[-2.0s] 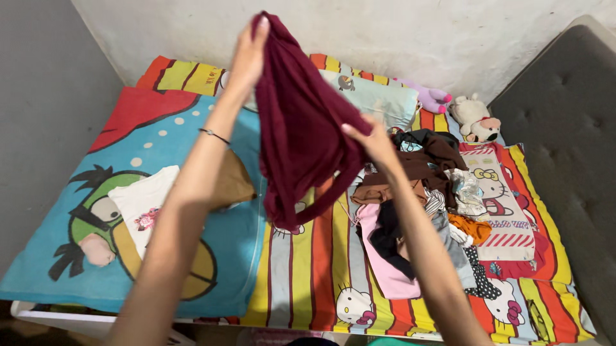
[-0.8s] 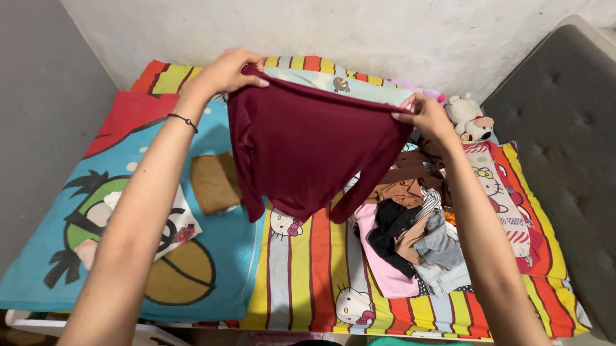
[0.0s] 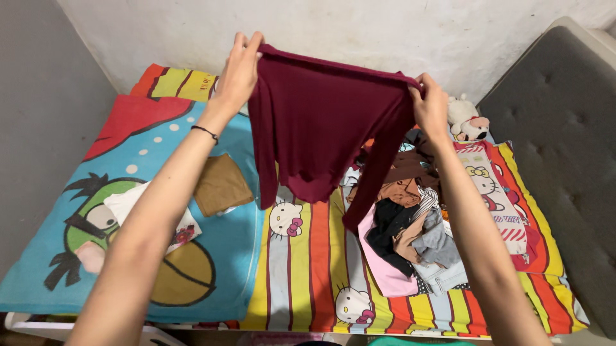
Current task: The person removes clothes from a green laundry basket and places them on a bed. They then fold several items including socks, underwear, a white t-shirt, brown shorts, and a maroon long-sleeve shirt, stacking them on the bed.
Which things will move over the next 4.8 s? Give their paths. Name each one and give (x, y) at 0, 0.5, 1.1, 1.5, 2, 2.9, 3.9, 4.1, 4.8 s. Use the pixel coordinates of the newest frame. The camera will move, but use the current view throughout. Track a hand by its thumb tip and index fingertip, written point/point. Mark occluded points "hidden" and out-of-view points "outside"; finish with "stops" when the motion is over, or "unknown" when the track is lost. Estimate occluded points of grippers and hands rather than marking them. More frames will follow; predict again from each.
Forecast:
maroon long-sleeve shirt: (322, 117) (324, 122) (323, 122) (320, 134) (331, 139) (326, 136) (320, 145) (322, 147) (341, 182)
left hand: (258, 53)/(261, 43) (255, 54)/(257, 46) (257, 55)/(258, 51) (262, 60)/(257, 58) (270, 75)/(273, 65) (314, 85)/(313, 69) (284, 60)/(283, 72) (306, 84)/(299, 74) (344, 133)/(338, 125)
right hand: (411, 85)/(417, 86) (409, 82)/(415, 101) (405, 88)/(409, 86) (400, 97)/(407, 113) (406, 93)/(397, 106) (374, 97)/(376, 91) (422, 80)/(409, 99) (381, 96)/(377, 107) (357, 131)/(368, 132)

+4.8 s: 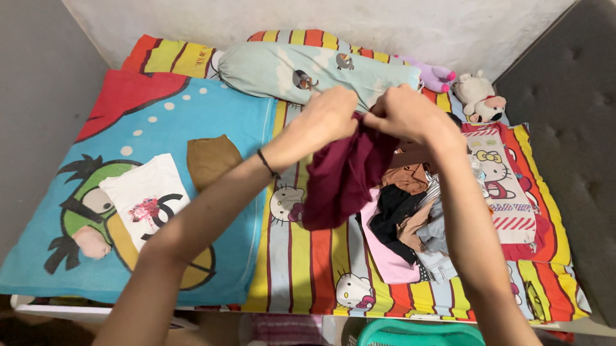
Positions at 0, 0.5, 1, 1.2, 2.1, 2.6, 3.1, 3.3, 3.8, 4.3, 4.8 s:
maroon long-sleeve shirt: (346, 171) (344, 171) (366, 152) (371, 152) (273, 225) (262, 227) (262, 221) (262, 216) (256, 209) (246, 212) (239, 211)
left hand: (351, 118)/(344, 110) (348, 121)/(335, 113) (380, 124)/(365, 117) (383, 116)/(367, 113) (191, 239)/(191, 234) (190, 235)/(186, 232) (212, 243)/(209, 240) (220, 230)/(217, 227) (212, 201)/(216, 204) (190, 194)/(197, 199) (189, 197)/(196, 205)
right hand: (366, 118)/(378, 118) (379, 115)/(383, 109) (403, 111)/(412, 105) (393, 95)/(405, 90) (194, 235)/(199, 229) (317, 229)/(317, 234) (250, 245)/(248, 245) (250, 233)/(257, 227) (269, 216)/(275, 214) (273, 231)/(279, 227) (276, 199)/(278, 195)

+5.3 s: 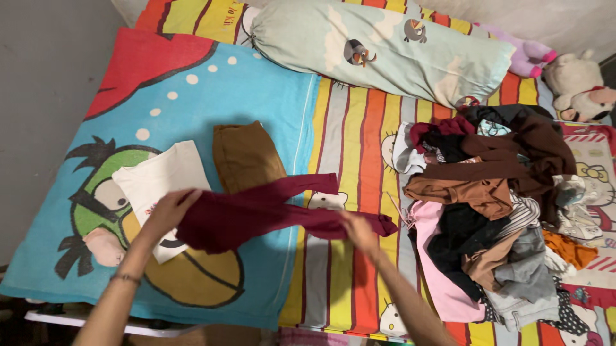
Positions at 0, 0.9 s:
maroon long-sleeve shirt: (255, 214) (338, 91)
left hand: (200, 191)/(203, 192) (260, 19)/(270, 10)
right hand: (340, 222)/(337, 211) (461, 86)/(457, 72)

